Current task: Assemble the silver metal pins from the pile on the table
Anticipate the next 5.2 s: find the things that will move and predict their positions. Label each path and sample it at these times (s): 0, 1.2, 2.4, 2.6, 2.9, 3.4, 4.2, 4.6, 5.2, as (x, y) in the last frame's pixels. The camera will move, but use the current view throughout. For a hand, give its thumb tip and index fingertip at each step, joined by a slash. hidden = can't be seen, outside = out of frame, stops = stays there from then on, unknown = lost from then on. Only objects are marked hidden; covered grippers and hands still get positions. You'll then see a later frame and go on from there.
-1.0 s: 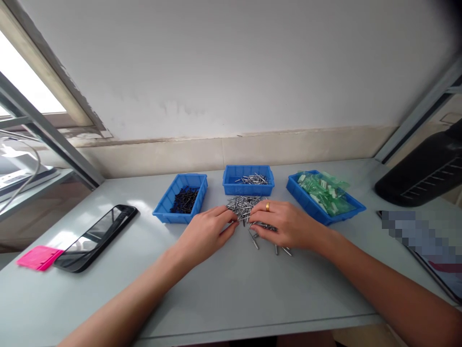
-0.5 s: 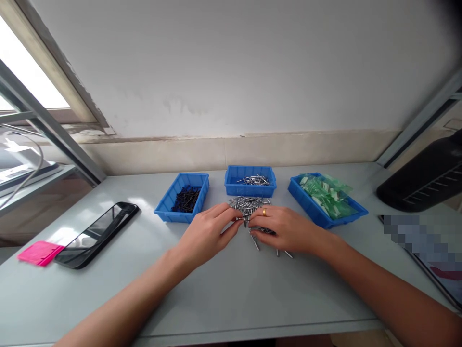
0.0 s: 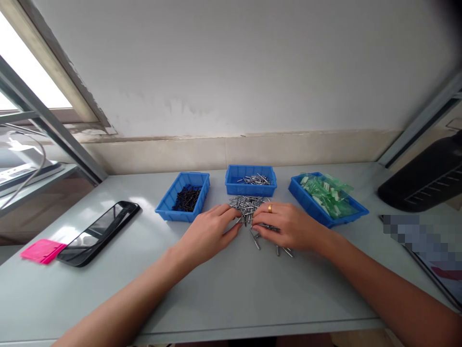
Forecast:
silver metal pin: hidden (250, 225) (250, 215) (250, 212) (250, 216) (250, 219) (251, 219) (250, 221) (249, 224)
left hand: (239, 226)/(240, 222) (243, 228)/(247, 227) (237, 223)/(239, 223) (237, 221)/(237, 222) (234, 217)/(235, 220) (236, 220)/(240, 222) (237, 228)/(237, 230) (238, 225)/(239, 227) (238, 231)/(239, 235)
right hand: (257, 228)/(253, 228) (255, 230)/(251, 230) (260, 217)/(256, 217) (260, 216)/(256, 216) (256, 221)/(253, 223) (255, 224)/(252, 223) stops

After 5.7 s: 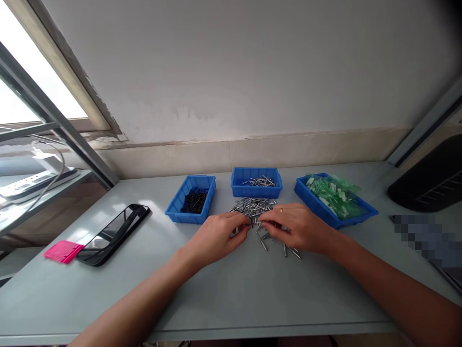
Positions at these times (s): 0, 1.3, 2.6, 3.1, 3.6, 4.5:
left hand: (246, 230)/(248, 233) (252, 227)/(253, 223) (246, 221)/(248, 220) (247, 225)/(249, 226) (250, 233)/(249, 236) (247, 223)/(249, 221)

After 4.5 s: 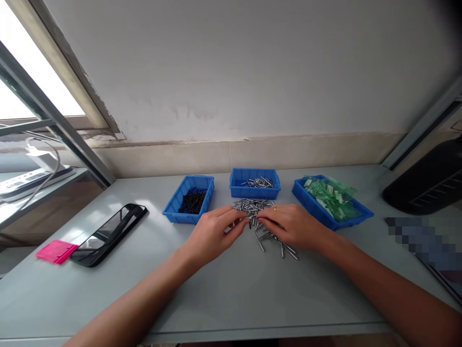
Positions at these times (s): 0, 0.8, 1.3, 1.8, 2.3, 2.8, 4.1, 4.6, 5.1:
silver metal pin: (256, 218) (254, 224) (256, 223) (256, 221) (257, 220) (257, 218) (256, 224) (256, 222) (254, 228)
thin silver metal pin: (248, 218) (248, 224) (248, 222) (248, 220) (246, 219) hidden (246, 224) (246, 223) (249, 228)
left hand: (245, 222)/(247, 221) (249, 227)/(251, 225) (245, 228)/(246, 229) (247, 224)/(248, 222) (245, 222)/(246, 221) (244, 226)/(246, 227) (243, 226)/(248, 223) (244, 228)/(247, 226) (250, 232)/(253, 229)
right hand: (263, 221)/(257, 223) (259, 229)/(255, 232) (264, 225)/(259, 227) (261, 225)/(260, 228) (262, 224)/(259, 226) (262, 221)/(260, 225) (261, 225)/(260, 229) (262, 226)/(260, 229) (258, 230)/(260, 235)

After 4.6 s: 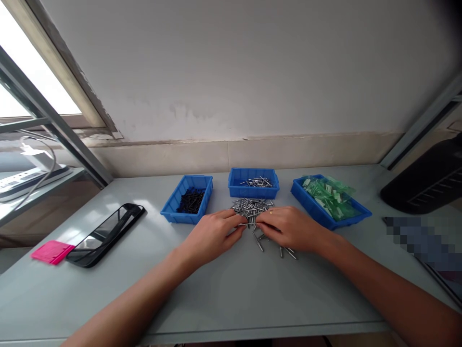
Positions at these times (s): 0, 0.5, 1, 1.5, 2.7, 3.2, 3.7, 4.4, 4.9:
left hand: (243, 229)/(246, 227) (249, 233)/(252, 230) (247, 235)/(244, 237) (241, 220)/(245, 221) (237, 229)/(241, 226) (235, 230)/(232, 233) (238, 230)/(238, 233) (238, 231)/(237, 230) (233, 226)/(239, 225)
right hand: (261, 227)/(259, 230) (257, 231)/(259, 237) (258, 232)/(249, 225) (263, 223)/(259, 220) (262, 224)/(252, 220) (262, 224)/(254, 223) stops

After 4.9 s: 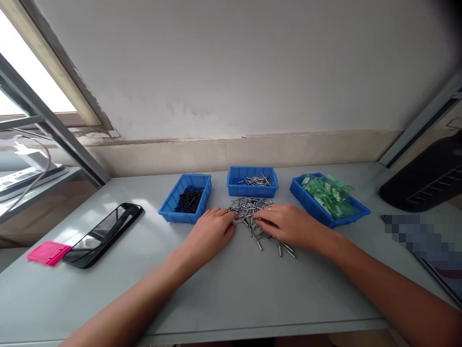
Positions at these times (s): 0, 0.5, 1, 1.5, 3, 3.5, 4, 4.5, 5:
thin silver metal pin: (238, 221) (244, 218) (244, 216) hidden (244, 219) (245, 217) (246, 218) (247, 224) (246, 222)
left hand: (231, 224)/(237, 223) (243, 222)/(247, 216) (241, 220)/(242, 219) (244, 229)/(246, 230) (243, 224)/(244, 222) (242, 224)/(244, 223) (243, 224)/(244, 223) (246, 229)/(249, 224) (245, 228)/(247, 225)

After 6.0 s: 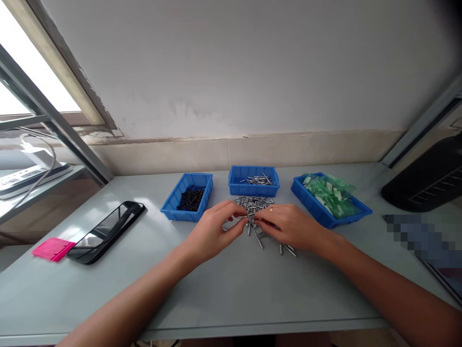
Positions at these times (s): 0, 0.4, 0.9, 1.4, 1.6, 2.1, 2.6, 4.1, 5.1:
left hand: (245, 221)/(247, 220) (240, 223)/(243, 221) (245, 227)/(245, 225) (244, 220)/(244, 219) (241, 216)/(243, 217) (239, 223)/(238, 220) (225, 229)/(229, 231) (243, 218)/(248, 217) (245, 225)/(247, 222)
right hand: (257, 224)/(256, 227) (261, 221)/(251, 214) (260, 226)/(246, 220) (261, 217)/(256, 216) (262, 221)/(255, 219) (265, 203)/(261, 193) (262, 214)/(254, 209) (258, 224)/(249, 224) (261, 220)/(257, 221)

